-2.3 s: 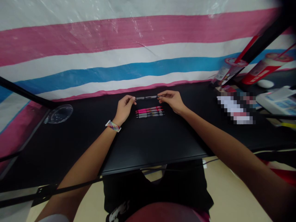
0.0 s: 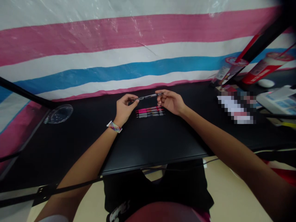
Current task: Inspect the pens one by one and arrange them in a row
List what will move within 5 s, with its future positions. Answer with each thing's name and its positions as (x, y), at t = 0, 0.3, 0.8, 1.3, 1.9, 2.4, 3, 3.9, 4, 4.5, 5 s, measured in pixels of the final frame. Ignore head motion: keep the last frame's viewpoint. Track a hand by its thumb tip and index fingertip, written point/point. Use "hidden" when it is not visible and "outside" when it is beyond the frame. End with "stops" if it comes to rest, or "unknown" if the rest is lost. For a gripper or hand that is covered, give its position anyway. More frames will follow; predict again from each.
black and grey pen: (149, 96) (151, 95) (152, 94) (151, 95) (151, 95) (151, 95) (149, 103) (150, 106) stops
left hand: (139, 101)/(138, 98) (141, 101)/(140, 98) (141, 99)/(138, 97) (140, 99)/(138, 96) (140, 98)/(138, 96) (140, 99)/(138, 96) (141, 105)/(141, 103) (140, 107)/(142, 107) (139, 107)/(142, 107) (139, 107)/(142, 107) (140, 106)/(142, 101)
right hand: (163, 94)/(156, 93) (164, 92)/(155, 91) (164, 92)/(158, 90) (164, 93)/(159, 91) (164, 94)/(158, 91) (164, 92)/(158, 91) (159, 103)/(155, 102) (160, 104)/(155, 106) (160, 104)/(155, 106) (157, 107)/(154, 109) (151, 121)/(149, 119)

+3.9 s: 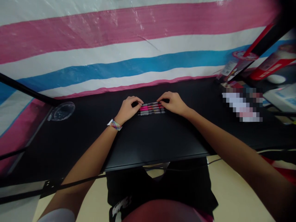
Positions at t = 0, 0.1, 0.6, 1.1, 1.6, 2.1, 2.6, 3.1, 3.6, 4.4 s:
black and grey pen: (151, 113) (151, 113) (151, 113) (150, 118) (152, 103) (151, 99) (151, 99) (148, 97) (150, 97) (150, 94)
left hand: (141, 104)/(144, 105) (141, 104)/(144, 105) (140, 104)/(143, 105) (141, 103)/(143, 98) (148, 104)/(146, 104) (143, 100)/(143, 101) (143, 99)/(144, 101) (142, 99)/(142, 97) (141, 98)/(140, 96) (138, 96)/(136, 100)
right hand: (162, 102)/(156, 103) (162, 102)/(157, 103) (159, 104)/(155, 106) (153, 119)/(151, 117) (155, 103)/(154, 101) (158, 99)/(157, 96) (158, 98)/(156, 95) (158, 97)/(157, 94) (159, 97)/(158, 94) (161, 94)/(161, 91)

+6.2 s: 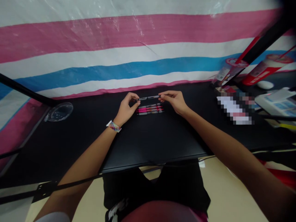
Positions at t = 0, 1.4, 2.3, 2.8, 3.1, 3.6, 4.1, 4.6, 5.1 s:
black and grey pen: (150, 97) (151, 97) (149, 97) (150, 98) (151, 98) (151, 97) (149, 102) (150, 104) (148, 105)
left hand: (141, 102)/(139, 100) (141, 101)/(140, 99) (140, 100)/(140, 101) (141, 101)/(142, 103) (142, 102)/(142, 101) (142, 102)/(142, 101) (141, 103)/(142, 103) (140, 105)/(142, 105) (138, 99)/(141, 98)
right hand: (160, 97)/(159, 96) (165, 92)/(156, 93) (159, 94)/(156, 93) (159, 95)/(157, 95) (162, 93)/(156, 93) (163, 90)/(156, 94) (158, 102)/(155, 101) (161, 103)/(154, 103) (161, 100)/(156, 95)

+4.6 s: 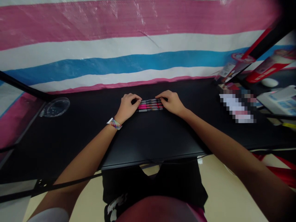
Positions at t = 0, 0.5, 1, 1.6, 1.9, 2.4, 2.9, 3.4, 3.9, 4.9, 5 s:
black and grey pen: (150, 110) (150, 110) (150, 110) (150, 110) (150, 110) (148, 112) (151, 102) (150, 96) (148, 97) (149, 95) (148, 94)
left hand: (140, 101)/(142, 102) (138, 95)/(140, 94) (139, 96)/(142, 96) (140, 95)/(144, 96) (139, 95)/(143, 97) (136, 93)/(140, 96) (151, 105)/(149, 107) (143, 97)/(143, 97) (137, 92)/(138, 105) (138, 92)/(137, 100) (134, 89)/(134, 103)
right hand: (162, 99)/(154, 100) (162, 96)/(156, 91) (163, 100)/(156, 101) (162, 99)/(156, 91) (160, 101)/(154, 97) (148, 115)/(146, 112) (153, 104)/(150, 102) (161, 95)/(159, 94) (158, 96)/(157, 93) (160, 93)/(159, 91) (160, 93)/(159, 91)

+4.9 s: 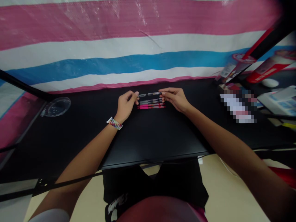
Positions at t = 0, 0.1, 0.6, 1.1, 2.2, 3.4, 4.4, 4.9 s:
left hand: (139, 91)/(138, 100) (135, 88)/(135, 102) (136, 89)/(134, 102) (140, 94)/(138, 88) (141, 96)/(142, 96) (142, 95)/(142, 93) stops
right hand: (161, 93)/(160, 91) (161, 93)/(160, 91) (165, 91)/(163, 89) (160, 94)/(159, 91) (160, 94)/(159, 93) (166, 90)/(158, 87) stops

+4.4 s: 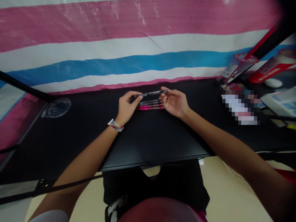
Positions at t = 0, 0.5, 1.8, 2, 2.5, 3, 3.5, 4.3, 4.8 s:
pink pen: (151, 109) (151, 109) (151, 109) (151, 109) (151, 109) (151, 109) (149, 113) (151, 96) (151, 95)
left hand: (142, 97)/(142, 95) (142, 96)/(142, 95) (139, 100)/(141, 100) (138, 100)/(141, 99) (140, 95)/(142, 93) (137, 95)/(141, 96) (136, 96)/(139, 97) (144, 98)/(145, 98) (141, 95)/(142, 100)
right hand: (167, 90)/(162, 88) (166, 91)/(161, 89) (164, 98)/(156, 99) (165, 97)/(157, 94) (162, 97)/(157, 89) (158, 101)/(152, 99) (150, 113)/(148, 114) (158, 96)/(159, 94) (159, 95)/(159, 93)

